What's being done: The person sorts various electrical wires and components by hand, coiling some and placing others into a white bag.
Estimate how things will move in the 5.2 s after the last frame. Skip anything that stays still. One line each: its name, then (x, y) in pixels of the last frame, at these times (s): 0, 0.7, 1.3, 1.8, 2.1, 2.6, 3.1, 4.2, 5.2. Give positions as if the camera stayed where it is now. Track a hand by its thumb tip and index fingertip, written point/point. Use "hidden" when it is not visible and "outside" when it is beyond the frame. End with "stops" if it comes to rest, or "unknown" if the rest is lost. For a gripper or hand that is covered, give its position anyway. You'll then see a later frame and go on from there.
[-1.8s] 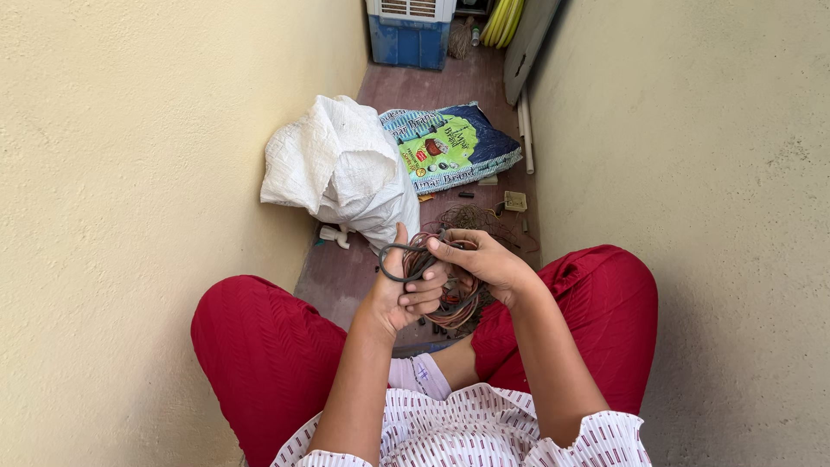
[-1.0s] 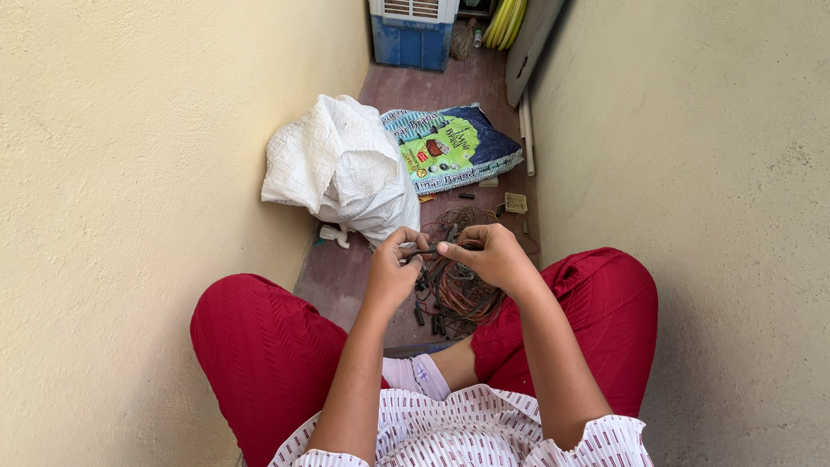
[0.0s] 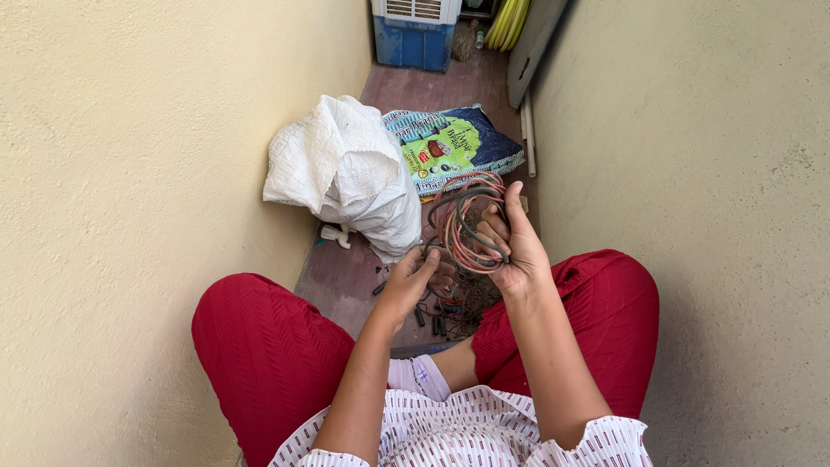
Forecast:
coil of red and black wires: (472, 223) (486, 228) (451, 221) (418, 238) (439, 242) (408, 246) (408, 229) (414, 277) (403, 264)
left hand: (436, 251)/(447, 256) (435, 230)/(463, 238) (442, 221)/(443, 221) (403, 222)/(416, 227) (422, 219)/(434, 240) (363, 214)/(378, 237) (357, 200)/(375, 216) (426, 251)/(434, 249) (366, 242)/(382, 245)
right hand: (521, 183)/(495, 210) (541, 206)/(510, 223) (491, 216)/(469, 216) (454, 213)/(449, 213) (466, 198)/(455, 224) (459, 215)/(444, 228) (420, 292)/(427, 289) (529, 171)/(524, 168) (514, 215)/(506, 205)

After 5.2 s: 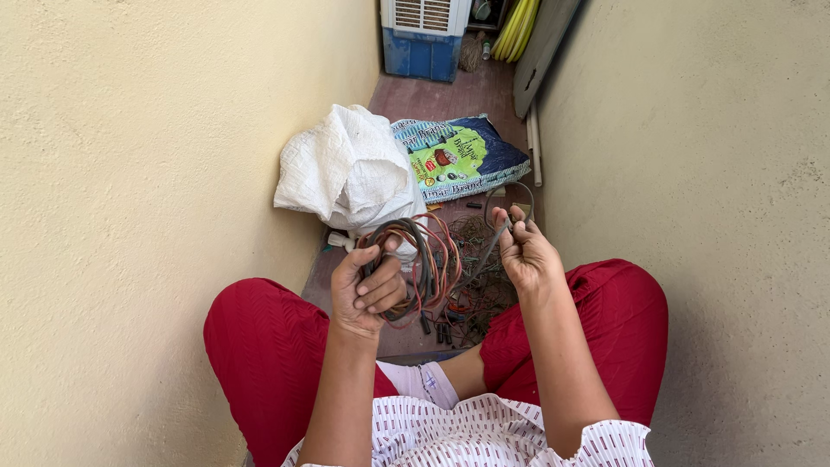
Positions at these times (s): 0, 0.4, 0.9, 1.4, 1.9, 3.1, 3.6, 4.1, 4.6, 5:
coil of red and black wires: (410, 269) (463, 292) (459, 279) (330, 259) (348, 252) (422, 242) (431, 225) (476, 239) (461, 232) (389, 236)
left hand: (375, 246)/(391, 249) (460, 260)/(459, 275) (447, 252)/(433, 250) (332, 227)/(351, 239) (385, 217)/(399, 206) (410, 244)/(390, 213) (437, 224)/(427, 227) (461, 265)/(452, 229) (443, 217)/(441, 222) (355, 222)/(360, 236)
right hand: (520, 220)/(511, 210) (445, 244)/(417, 243) (451, 243)/(443, 246) (414, 253)/(411, 257) (421, 259)/(404, 267) (420, 252)/(417, 219) (461, 240)/(438, 185) (513, 213)/(506, 202) (468, 225)/(462, 226) (431, 226)/(423, 232)

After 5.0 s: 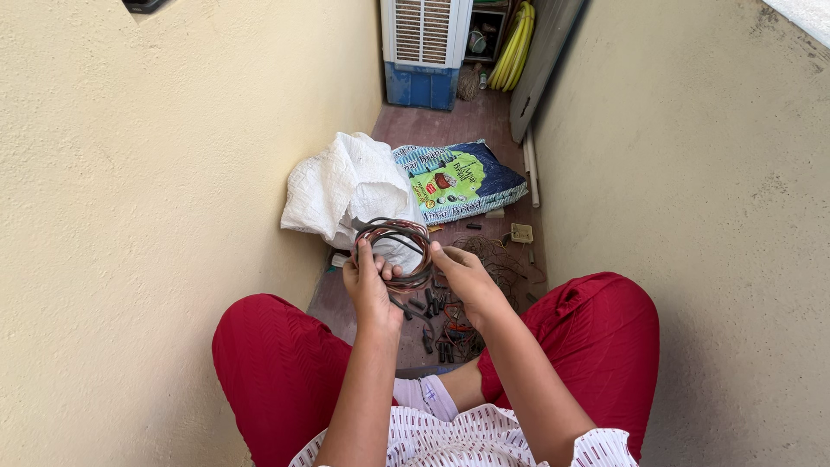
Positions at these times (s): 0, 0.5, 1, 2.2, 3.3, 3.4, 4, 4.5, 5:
coil of red and black wires: (393, 254) (365, 244) (416, 269) (420, 288) (439, 270) (441, 270) (456, 274) (478, 268) (472, 277)
left hand: (361, 241)/(366, 254) (327, 234)/(335, 234) (420, 244)/(408, 245) (397, 244)/(426, 248) (402, 239)/(416, 262) (405, 240)/(417, 263) (434, 246)/(446, 270) (463, 259)/(460, 266) (453, 260)/(467, 272)
right hand: (432, 245)/(425, 251) (403, 293)/(404, 306) (476, 255)/(480, 244) (423, 265)/(410, 249) (456, 224)/(444, 234) (457, 227)/(441, 240) (478, 228)/(469, 254) (506, 231)/(500, 249) (499, 236)/(496, 254)

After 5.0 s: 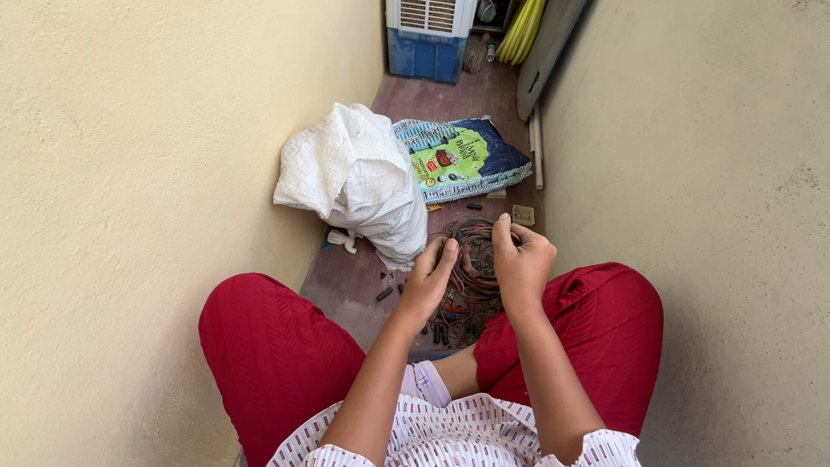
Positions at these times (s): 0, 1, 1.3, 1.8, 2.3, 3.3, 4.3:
coil of red and black wires: (476, 257) (468, 269) (453, 265) (432, 252) (462, 261) (449, 282) (422, 263)
left hand: (457, 239)/(470, 252) (462, 253)/(451, 225) (435, 245)/(427, 235) (412, 238)/(403, 227) (442, 246)/(428, 235) (450, 260)/(446, 262) (403, 248)/(409, 256)
right hand: (506, 215)/(502, 234) (485, 222)/(476, 252) (485, 213)/(472, 227) (469, 219)/(455, 238) (492, 226)/(482, 251) (459, 232)/(460, 258) (471, 240)/(463, 246)

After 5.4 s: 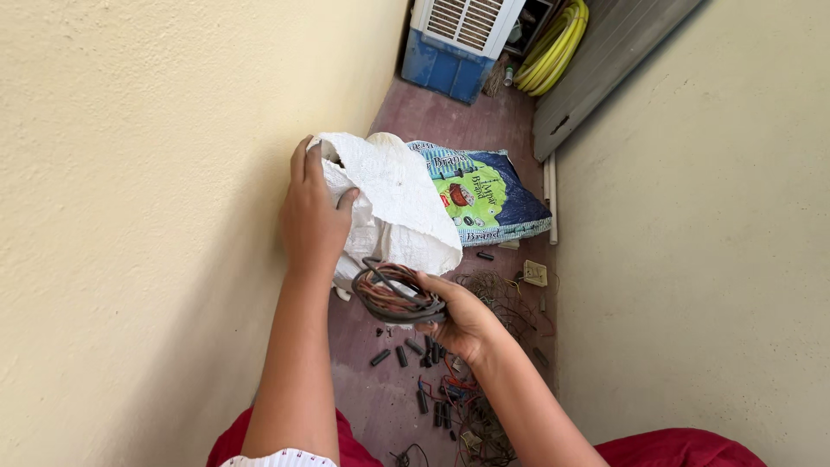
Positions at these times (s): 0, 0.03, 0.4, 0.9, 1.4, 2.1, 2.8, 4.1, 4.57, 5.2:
coil of red and black wires: (397, 293) (391, 276) (359, 223) (380, 176) hidden hidden hidden hidden hidden hidden
white woven sack: (384, 211) (382, 210) (368, 202) (379, 205) (377, 206) (385, 210) (395, 211) (344, 231) stops
small black cylinder: (401, 355) (401, 355) (401, 355) (401, 355) (401, 355) (401, 355) (401, 355) (401, 355) (401, 355) (418, 336)
left hand: (356, 192)/(317, 150) (350, 188)/(310, 149) (293, 205)/(285, 140) (349, 205)/(342, 118) (312, 226)/(326, 162) (335, 215)/(332, 154) (319, 256)/(341, 225) (400, 333)/(392, 313) (407, 332)/(380, 314) (417, 329)/(403, 326)
right hand: (423, 273)/(407, 281) (416, 259)/(402, 267) (381, 200)/(377, 207) (384, 173)/(381, 174) (349, 273)/(350, 241) (375, 298)/(368, 264) (443, 237)/(407, 225) (538, 323)/(537, 306) (516, 374)/(516, 341) (520, 340)/(520, 322)

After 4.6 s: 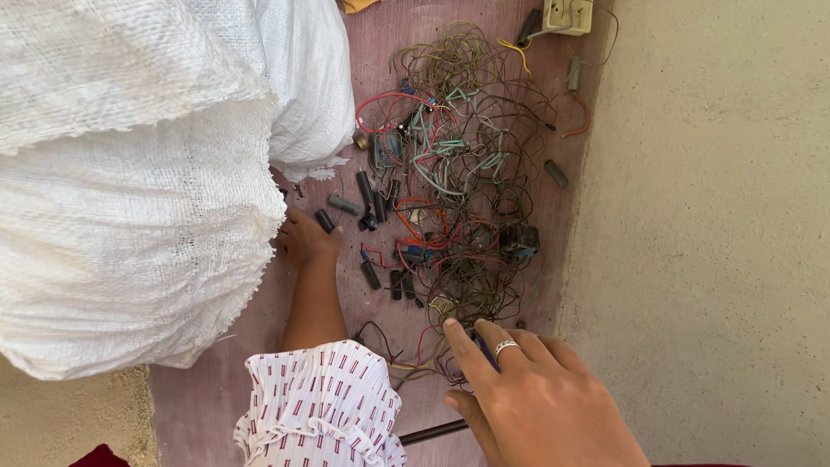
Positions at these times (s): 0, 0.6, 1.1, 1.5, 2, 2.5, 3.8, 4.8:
small black cylinder: (324, 221) (346, 245) (387, 268) (399, 306) (422, 317) hidden hidden (534, 283)
small grey cylinder: (344, 205) (344, 205) hidden hidden hidden hidden (347, 214) (423, 247)
left hand: (341, 231)/(293, 215) (351, 226)/(333, 224) (413, 254)/(399, 225) (407, 319)/(389, 274) (421, 284)/(405, 247) (437, 247)/(437, 217) (341, 258)/(347, 232) (429, 240)/(425, 221)
right hand: (454, 398)/(458, 319) (460, 332)/(469, 270) (409, 277)/(447, 195) (426, 275)/(425, 243) (456, 248)/(435, 265) (465, 231)/(442, 250) (489, 327)/(475, 292) (511, 299)/(491, 260)

